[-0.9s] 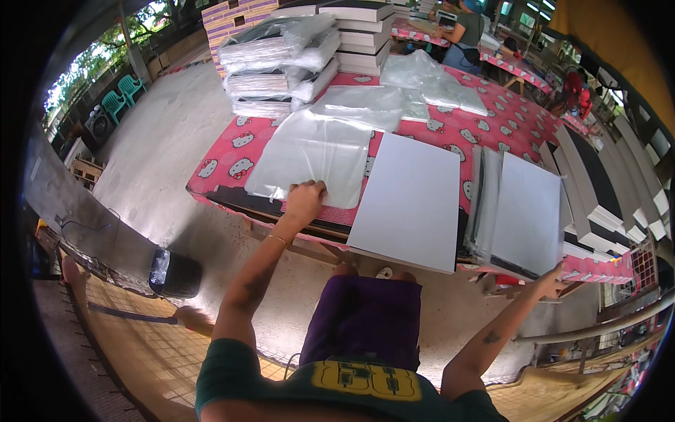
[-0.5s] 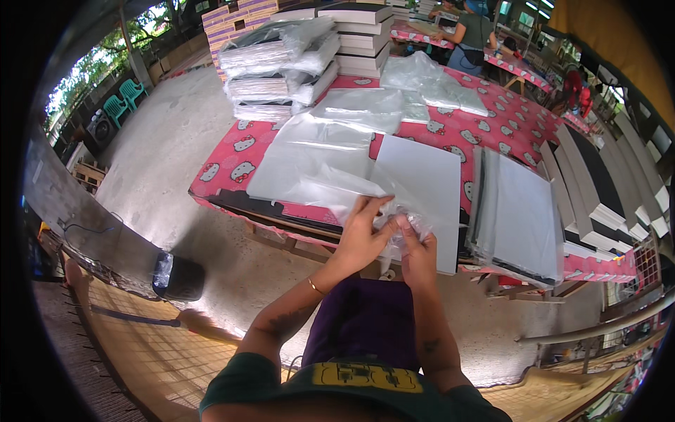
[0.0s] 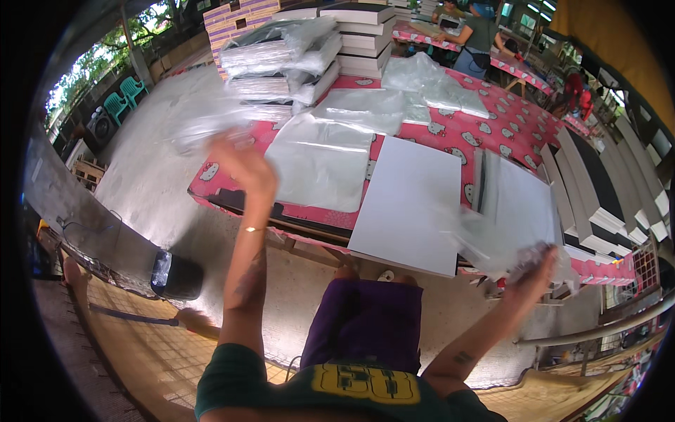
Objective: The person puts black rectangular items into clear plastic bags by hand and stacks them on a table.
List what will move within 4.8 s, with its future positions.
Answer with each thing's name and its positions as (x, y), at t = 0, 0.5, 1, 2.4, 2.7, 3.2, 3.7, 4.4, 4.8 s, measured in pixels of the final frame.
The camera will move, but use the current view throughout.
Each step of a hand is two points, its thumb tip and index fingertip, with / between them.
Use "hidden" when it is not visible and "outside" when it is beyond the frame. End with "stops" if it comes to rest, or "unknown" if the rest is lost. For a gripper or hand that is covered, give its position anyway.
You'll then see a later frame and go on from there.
black and white rectangular board: (408, 204) (408, 204) (408, 204) (408, 204) (411, 205) (416, 223) (441, 134) (497, 155) (526, 214)
clear plastic bag: (501, 243) (436, 208) (423, 238) (419, 278) (397, 275) (407, 281) (440, 137) (495, 157) (524, 215)
clear plastic bag: (209, 121) (318, 165) stops
left hand: (256, 142)/(251, 139) (409, 221)/(402, 226) (354, 214)/(352, 219) (354, 260)/(360, 263) (339, 255)/(345, 248) (337, 266)/(344, 252) (337, 157)/(345, 148) (449, 180)/(449, 171) (497, 220)/(489, 210)
right hand: (548, 249)/(541, 239) (425, 223)/(425, 221) (479, 258)/(479, 239) (484, 292)/(468, 276) (449, 293)/(451, 268) (471, 295)/(473, 283) (505, 197)/(495, 186) (545, 250)/(543, 242) (560, 259)/(563, 260)

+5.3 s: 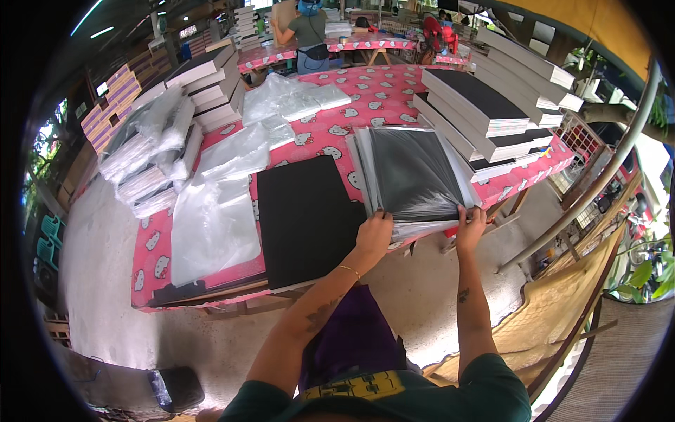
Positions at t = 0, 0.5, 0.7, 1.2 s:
black and white rectangular board: (416, 173) (398, 179) stops
clear plastic bag: (416, 175) (399, 180) stops
clear plastic bag: (214, 227) (214, 227) (203, 236) (262, 250)
left hand: (390, 226)/(387, 215) (256, 226)/(248, 208) (203, 249)/(193, 241) (247, 219)/(237, 205)
right hand: (461, 208)/(468, 210) (464, 217)/(479, 212) (414, 220)/(422, 213) (290, 210)/(282, 216)

